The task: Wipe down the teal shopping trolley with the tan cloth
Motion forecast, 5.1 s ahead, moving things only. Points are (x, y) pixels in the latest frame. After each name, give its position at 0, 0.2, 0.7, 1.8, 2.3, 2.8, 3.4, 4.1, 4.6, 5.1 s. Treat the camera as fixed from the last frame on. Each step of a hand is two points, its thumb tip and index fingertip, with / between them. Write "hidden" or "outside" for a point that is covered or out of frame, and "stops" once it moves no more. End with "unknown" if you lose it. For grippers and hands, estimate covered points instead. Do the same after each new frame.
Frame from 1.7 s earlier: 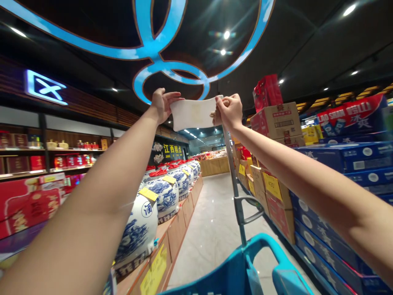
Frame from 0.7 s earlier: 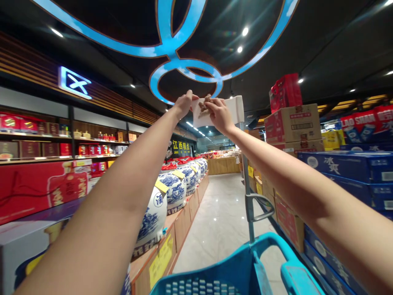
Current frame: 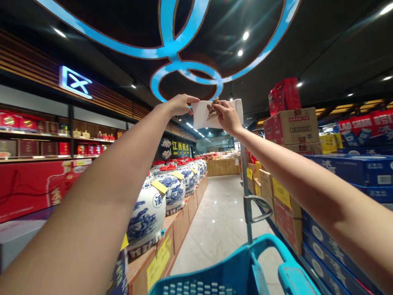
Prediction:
tan cloth: (213, 107) (202, 114) (209, 106) (197, 113) (198, 110) (204, 119) (204, 126) (215, 127) (214, 125) (226, 107)
left hand: (191, 112)/(201, 106) (191, 110)/(199, 100) (196, 120)/(196, 111) unknown
right hand: (220, 114)/(209, 106) (208, 120)/(196, 115) (215, 113)/(203, 104) (201, 115)/(192, 114) (204, 113)/(195, 112) (207, 122)/(199, 121) (206, 127)/(197, 127) (219, 131)/(211, 127) (217, 130)/(211, 129) (224, 111)/(219, 108)

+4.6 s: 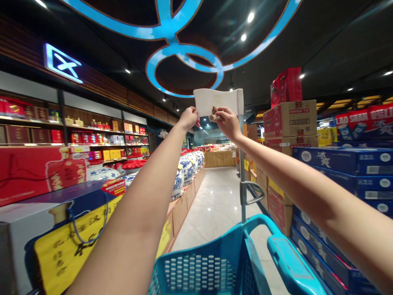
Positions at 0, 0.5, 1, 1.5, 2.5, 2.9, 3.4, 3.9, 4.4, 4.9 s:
tan cloth: (215, 114) (228, 96) (221, 91) (218, 89) (217, 118) (224, 86) (219, 83) (222, 77) (224, 95) (221, 87)
right hand: (218, 119)/(212, 118) (226, 100)/(220, 97) (221, 95)/(219, 91) (219, 94)/(218, 92) (220, 122)/(210, 119) (226, 95)/(216, 85) (214, 87)/(217, 85) (219, 82)/(221, 80) (230, 102)/(218, 96) (219, 99)/(209, 92)

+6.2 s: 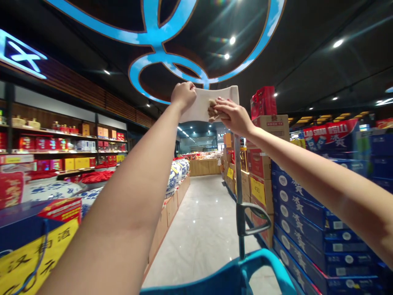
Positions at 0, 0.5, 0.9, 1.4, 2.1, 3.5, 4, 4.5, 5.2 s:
tan cloth: (214, 110) (219, 99) (224, 90) (224, 89) (225, 103) (228, 110) (220, 84) (223, 75) (224, 97)
left hand: (193, 89)/(198, 91) (195, 88)/(198, 92) (195, 88)/(199, 91) (209, 93)/(204, 91) (215, 91)/(218, 95) (215, 94)/(218, 96) stops
right hand: (221, 114)/(210, 109) (223, 107)/(212, 98) (223, 96)/(218, 88) (218, 96)/(217, 88) (228, 110)/(219, 103) (233, 117)/(221, 111) (224, 90)/(223, 90) (222, 81)/(224, 87) (222, 105)/(219, 96)

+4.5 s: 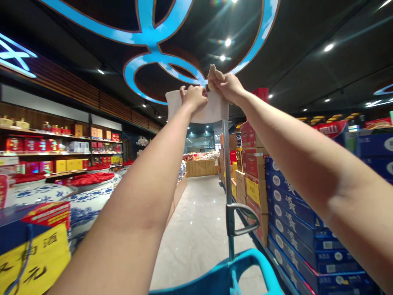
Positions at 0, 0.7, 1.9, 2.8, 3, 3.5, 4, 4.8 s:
tan cloth: (214, 77) (215, 98) (221, 103) (217, 93) (214, 93) (218, 121) (221, 128) (222, 141)
right hand: (213, 83)/(216, 89) (214, 107)/(210, 98) (213, 109)/(213, 103) (215, 96)/(215, 93) (215, 99)/(212, 92) (215, 125)/(213, 121) (214, 131)/(218, 128) (214, 146)/(218, 140)

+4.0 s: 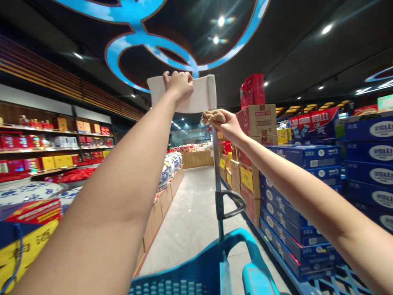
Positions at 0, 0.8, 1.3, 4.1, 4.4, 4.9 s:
tan cloth: (213, 117) (214, 131) (214, 120) (210, 114) (214, 119) (213, 131)
left hand: (198, 83)/(197, 86) (192, 81)/(192, 83) (191, 81)/(191, 82) (216, 140)/(222, 145) (221, 148)/(223, 146) (216, 147)/(217, 150)
right hand: (205, 120)/(210, 117) (205, 136)/(211, 130) (205, 129)/(213, 122) (206, 121)/(207, 123) (207, 126)/(207, 119) (205, 139)/(206, 133)

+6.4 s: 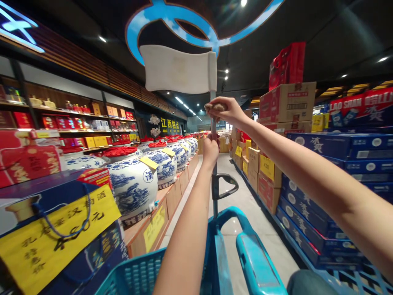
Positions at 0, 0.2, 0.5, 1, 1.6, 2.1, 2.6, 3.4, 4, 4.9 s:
tan cloth: (214, 109) (219, 125) (228, 101) (236, 94) (238, 112) (240, 110) (238, 130) (239, 138) (233, 157) (239, 171)
left hand: (214, 133)/(218, 138) (216, 132)/(220, 138) (225, 131)/(229, 136) unknown
right hand: (205, 113)/(207, 111) (209, 131)/(211, 127) (219, 105)/(219, 103) (227, 97)/(226, 97) (228, 109)/(229, 109) (228, 109)/(231, 108) (226, 130)/(228, 126) (226, 144)/(230, 140) (225, 158)/(225, 155) (229, 175)/(229, 171)

